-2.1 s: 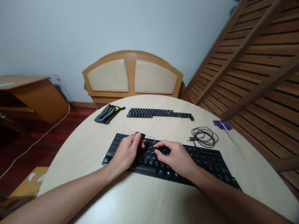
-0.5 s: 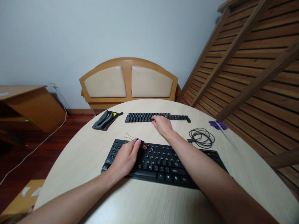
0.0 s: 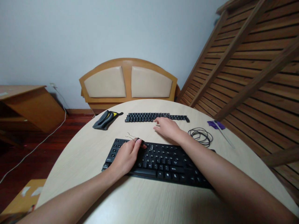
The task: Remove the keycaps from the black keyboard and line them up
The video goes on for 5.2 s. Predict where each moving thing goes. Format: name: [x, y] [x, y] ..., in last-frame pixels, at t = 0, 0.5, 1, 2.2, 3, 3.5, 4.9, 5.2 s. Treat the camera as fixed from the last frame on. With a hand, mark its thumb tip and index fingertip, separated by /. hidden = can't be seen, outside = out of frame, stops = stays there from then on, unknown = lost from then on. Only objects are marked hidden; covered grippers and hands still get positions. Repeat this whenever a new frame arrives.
wire keycap puller: [138, 141] [139, 141] [141, 144] [144, 152] [144, 149] [143, 148] [143, 144] [141, 142]
left hand: [142, 139]/[146, 147] [143, 140]/[146, 147] [145, 143]/[147, 149] [153, 157]/[152, 153] [151, 153]/[151, 154] [149, 150]/[144, 160] [149, 144]/[146, 157] [147, 142]/[144, 154]
right hand: [155, 128]/[155, 122] [161, 167]/[156, 148] [162, 170]/[157, 149] [162, 169]/[157, 151] [162, 169]/[156, 154] [160, 168]/[155, 158] [159, 162]/[155, 159] [160, 162]/[155, 158]

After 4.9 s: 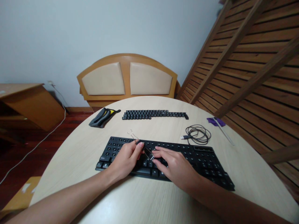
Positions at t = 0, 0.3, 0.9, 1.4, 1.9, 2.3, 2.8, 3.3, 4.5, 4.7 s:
black keyboard: [162, 161] [162, 161] [162, 161] [162, 161] [162, 161] [162, 161] [162, 161] [162, 161] [157, 160] [156, 160]
black keycap: [151, 157] [151, 151] [155, 148] [155, 115] [153, 118] stops
left hand: [144, 142]/[141, 155] [142, 139]/[140, 152] [143, 141]/[143, 152] [143, 141]/[143, 152] [143, 142]/[143, 152] [143, 142]/[143, 152] [143, 141]/[143, 152] [143, 141]/[143, 152] [141, 144]/[143, 143] [143, 147]/[145, 146]
right hand: [155, 160]/[151, 157] [156, 160]/[152, 156] [157, 150]/[155, 147] [155, 117]/[154, 115] [155, 119]/[153, 118] [155, 119]/[152, 116] [155, 118]/[152, 116] [154, 118]/[151, 116] [156, 179]/[151, 147] [155, 180]/[151, 149]

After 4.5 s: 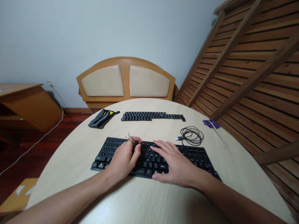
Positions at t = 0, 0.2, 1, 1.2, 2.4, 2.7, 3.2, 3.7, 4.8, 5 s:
wire keycap puller: [135, 143] [136, 146] [136, 146] [137, 147] [139, 146] [139, 147] [140, 150] [140, 150] [136, 143] [136, 143]
left hand: [140, 144]/[141, 143] [141, 147]/[143, 146] [144, 149]/[144, 149] [146, 151]/[145, 150] [146, 150]/[145, 158] [145, 150]/[143, 159] [146, 151]/[143, 163] [145, 151]/[143, 162] [142, 142]/[140, 157] [142, 143]/[140, 157]
right hand: [154, 178]/[149, 147] [152, 179]/[149, 150] [155, 179]/[151, 153] [155, 179]/[150, 154] [153, 165]/[149, 157] [153, 161]/[147, 157] [153, 162]/[147, 157] [153, 161]/[148, 159] [155, 157]/[151, 154] [154, 157]/[150, 153]

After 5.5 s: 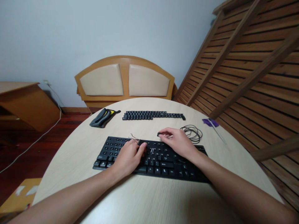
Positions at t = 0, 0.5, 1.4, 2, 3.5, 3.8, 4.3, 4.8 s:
wire keycap puller: [139, 142] [139, 142] [139, 144] [139, 144] [139, 144] [141, 146] [139, 146] [144, 149]
black keycap: [158, 134] [155, 114] [154, 118] stops
left hand: [146, 143]/[143, 155] [145, 143]/[143, 156] [145, 144]/[143, 156] [145, 144]/[143, 157] [145, 144]/[142, 155] [146, 147]/[142, 157] [146, 148]/[142, 156] [150, 152]/[147, 160]
right hand: [160, 135]/[158, 134] [155, 114]/[154, 113] [155, 119]/[154, 117] [155, 119]/[154, 117] [160, 169]/[156, 142] [157, 169]/[153, 148] [155, 166]/[152, 155] [155, 166]/[151, 156]

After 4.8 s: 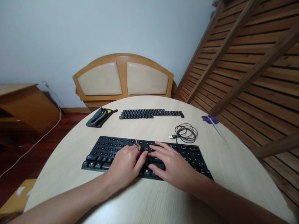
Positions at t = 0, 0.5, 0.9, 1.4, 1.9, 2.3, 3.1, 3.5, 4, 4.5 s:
wire keycap puller: [140, 148] [137, 146] [137, 145] [137, 146] [137, 143] [136, 143] [137, 145] stops
black keycap: hidden hidden hidden hidden [148, 155] [151, 151] [156, 112] [155, 116] stops
left hand: [145, 152]/[143, 160] [145, 149]/[142, 161] [143, 147]/[141, 160] [142, 147]/[140, 161] [142, 143]/[138, 159] [142, 143]/[139, 158] [143, 146]/[140, 159] stops
right hand: [151, 166]/[147, 155] [150, 166]/[148, 156] [151, 161]/[147, 157] [152, 160]/[147, 157] [152, 158]/[147, 154] [155, 151]/[151, 149] [158, 110]/[157, 110] [157, 116]/[156, 114] stops

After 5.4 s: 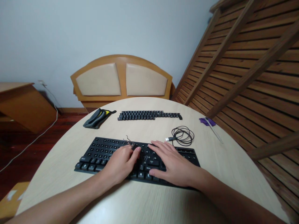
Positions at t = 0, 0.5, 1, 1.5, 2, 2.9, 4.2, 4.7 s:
wire keycap puller: [133, 146] [133, 149] [135, 151] [137, 151] [137, 150] [134, 148] stops
black keycap: hidden hidden hidden hidden hidden [148, 158] [160, 119] [157, 118]
left hand: [141, 147]/[137, 161] [139, 148]/[142, 153] [143, 154]/[144, 155] [144, 155]/[146, 155] [143, 152]/[141, 163] [140, 148]/[137, 165] [142, 148]/[138, 161] [141, 148]/[138, 161]
right hand: [151, 173]/[147, 147] [149, 172]/[145, 154] [149, 171]/[146, 153] [150, 172]/[146, 153] [150, 167]/[148, 159] [151, 162]/[147, 152] [161, 120]/[160, 119] [158, 119]/[158, 118]

